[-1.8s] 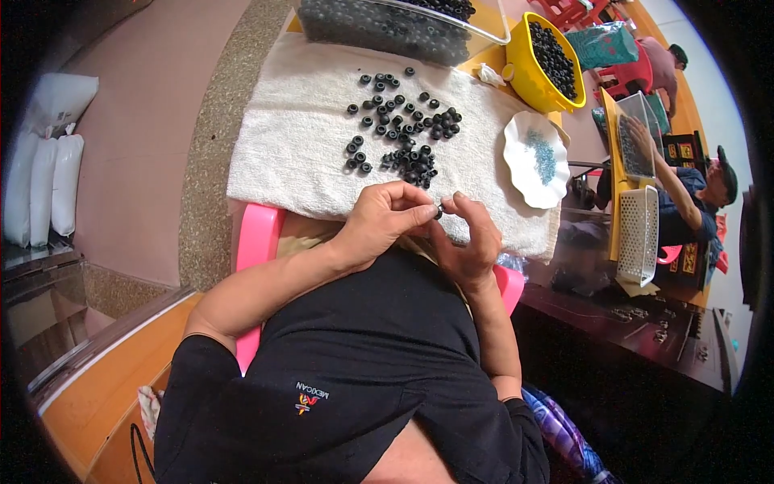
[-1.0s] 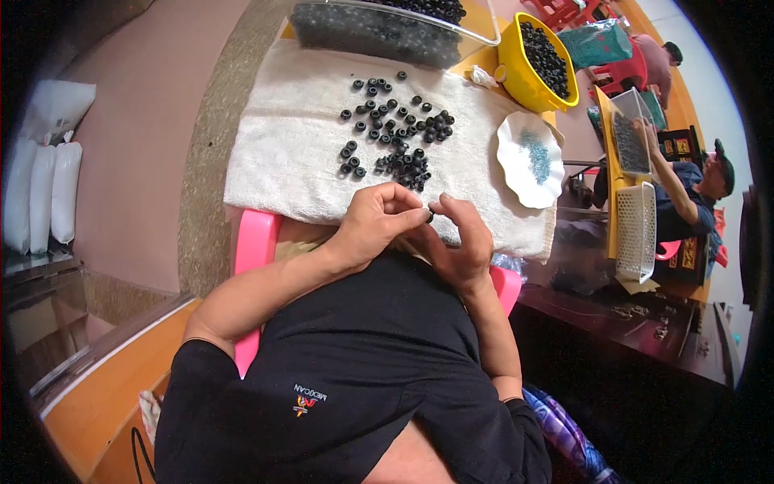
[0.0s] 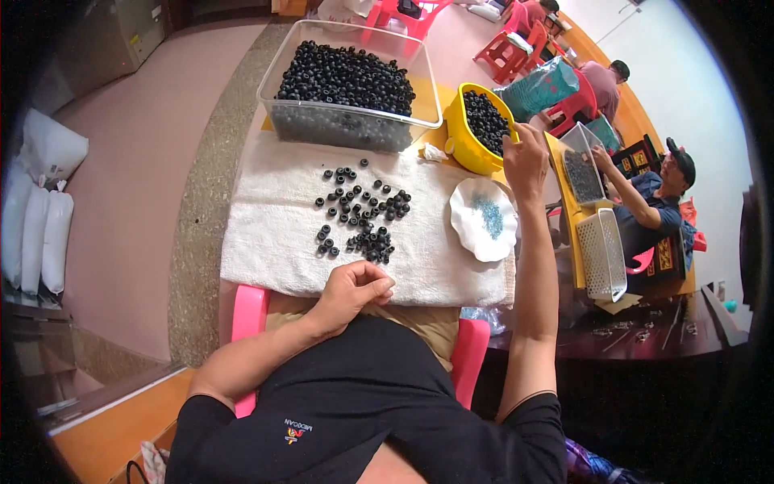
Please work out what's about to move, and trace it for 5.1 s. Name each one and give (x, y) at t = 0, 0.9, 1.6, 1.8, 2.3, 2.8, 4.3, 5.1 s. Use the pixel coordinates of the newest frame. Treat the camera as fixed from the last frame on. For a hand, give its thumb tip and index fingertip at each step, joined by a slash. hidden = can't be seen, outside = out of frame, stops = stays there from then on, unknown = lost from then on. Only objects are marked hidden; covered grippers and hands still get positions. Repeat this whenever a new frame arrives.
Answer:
black round bead: hidden (399, 212) (405, 218) (407, 223) (402, 237) (407, 242) (389, 280) (390, 285)
right hand: (510, 136)/(517, 126) (405, 222)/(403, 211) (405, 226)/(406, 212) (409, 230)/(405, 217) (404, 241)/(400, 231) (406, 249)/(403, 239) (413, 273)/(418, 264) (477, 214)/(476, 208)

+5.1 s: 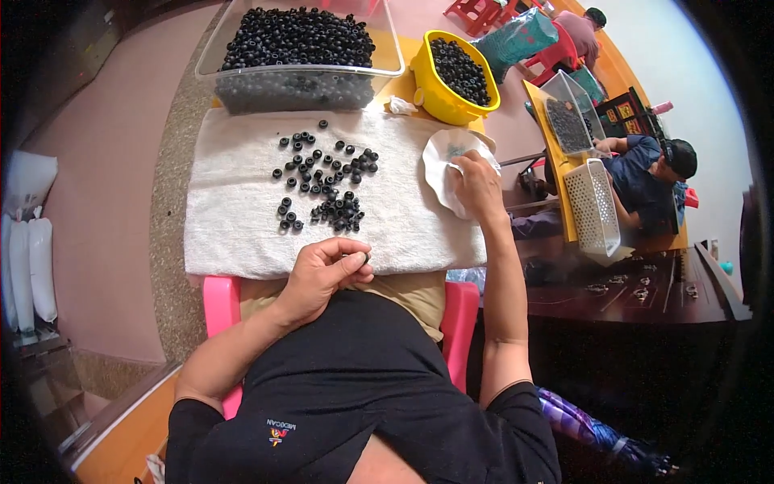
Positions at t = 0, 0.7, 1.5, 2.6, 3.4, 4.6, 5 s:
left hand: (358, 256)/(367, 250) (361, 259)/(366, 253) (360, 258)/(365, 254) (354, 257)/(358, 254) (353, 260)/(357, 251) (361, 281)/(359, 273) (368, 259)/(368, 253)
right hand: (458, 170)/(455, 163) (467, 167)/(464, 161) (459, 173)/(455, 168) (454, 179)/(451, 172) (455, 178)/(457, 176) (368, 285)/(368, 286) (378, 282)/(375, 256)

